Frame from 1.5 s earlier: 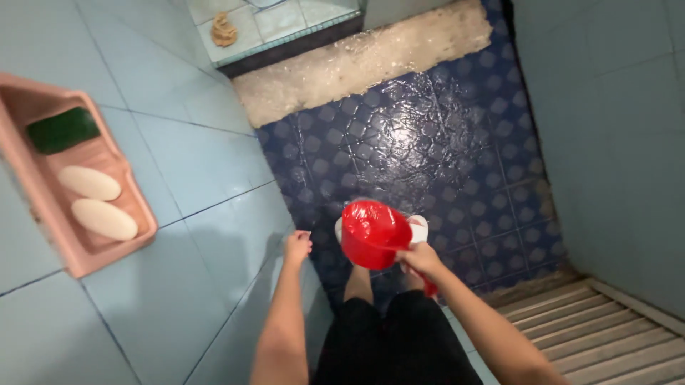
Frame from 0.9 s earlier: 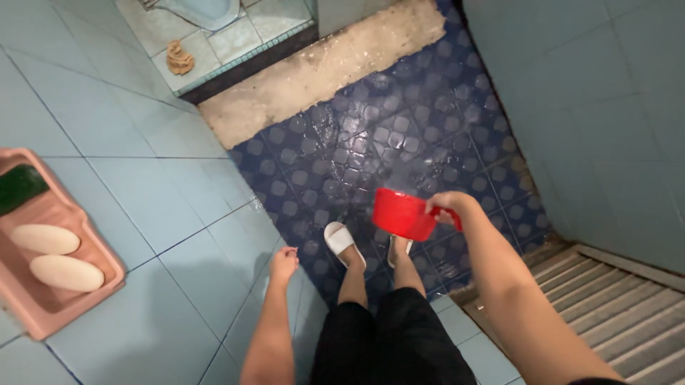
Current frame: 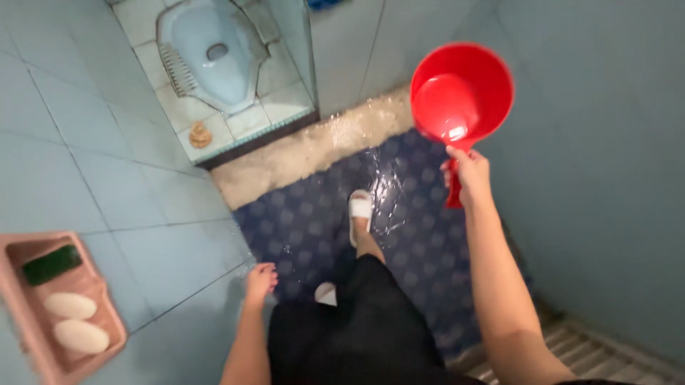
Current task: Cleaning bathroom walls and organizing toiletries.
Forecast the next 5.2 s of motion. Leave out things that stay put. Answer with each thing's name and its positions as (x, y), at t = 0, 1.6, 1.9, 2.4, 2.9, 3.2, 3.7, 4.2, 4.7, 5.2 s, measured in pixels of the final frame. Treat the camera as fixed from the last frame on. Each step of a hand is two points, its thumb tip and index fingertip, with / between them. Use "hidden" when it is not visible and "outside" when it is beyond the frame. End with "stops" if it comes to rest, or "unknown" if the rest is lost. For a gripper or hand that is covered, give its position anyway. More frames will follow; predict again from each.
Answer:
red plastic water dipper: (461, 98) outside outside (389, 135) (276, 231) (285, 208) (313, 196) (333, 276) (391, 253) (484, 313)
left hand: (273, 260)/(277, 260) (303, 221)/(305, 222) (291, 226)/(294, 226) (255, 268)/(261, 266) (251, 297)/(255, 297) (240, 306)/(246, 305) (252, 293)/(257, 293) (250, 305)/(255, 307) (263, 296)/(265, 299) (333, 274)/(332, 275)
right hand: (449, 147)/(450, 153) outside outside (404, 198)/(402, 197) (292, 258)/(295, 262) (293, 232)/(297, 237) (325, 234)/(327, 233) (344, 298)/(349, 307) (389, 272)/(390, 280) (479, 354)/(475, 361)

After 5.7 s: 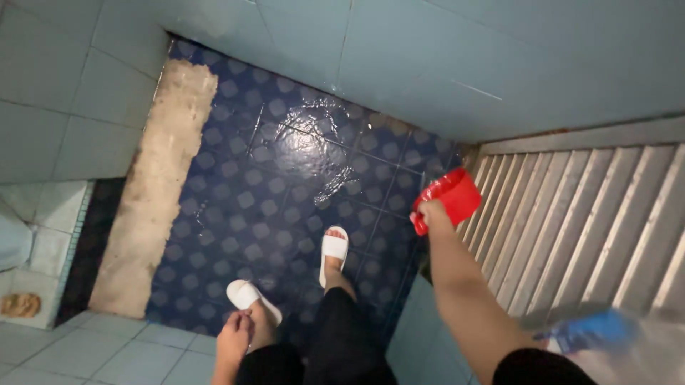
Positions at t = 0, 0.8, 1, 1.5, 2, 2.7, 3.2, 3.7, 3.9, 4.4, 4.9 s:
red plastic water dipper: (451, 199) (429, 194) (384, 174) (49, 84) outside outside outside outside outside outside outside
left hand: (247, 312)/(251, 309) (222, 284)/(225, 281) (186, 283)/(192, 279) (55, 284)/(63, 280) (42, 262)/(50, 259) (52, 226)/(48, 238) (50, 218)/(54, 225) outside outside outside outside
right hand: (418, 208)/(420, 200) (405, 211)/(406, 209) (374, 201)/(374, 205) (124, 138)/(149, 147) outside outside outside outside outside outside outside

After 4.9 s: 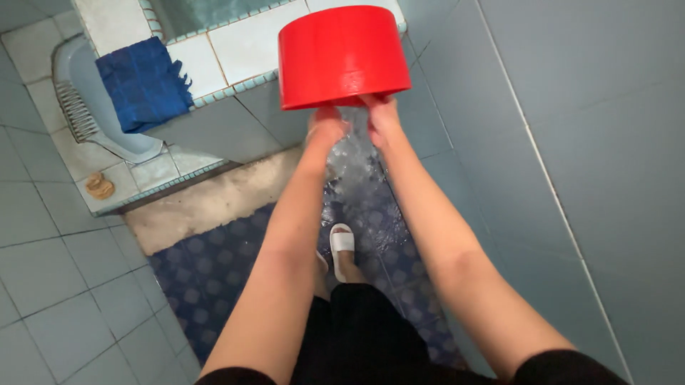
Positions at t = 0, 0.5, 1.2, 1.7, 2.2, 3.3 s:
red plastic water dipper: (344, 59) (338, 3) outside outside outside hidden
blue cloth: (143, 84) (143, 84) (143, 84) (143, 84) (143, 84) outside
left hand: (342, 124)/(341, 122) (301, 127)/(305, 128) (299, 155)/(303, 151) (216, 121)/(216, 123) (171, 271)/(161, 266) outside
right hand: (359, 87)/(362, 75) (362, 19)/(369, 27) (294, 177)/(286, 144) (199, 134)/(188, 115) (212, 174)/(205, 153) outside

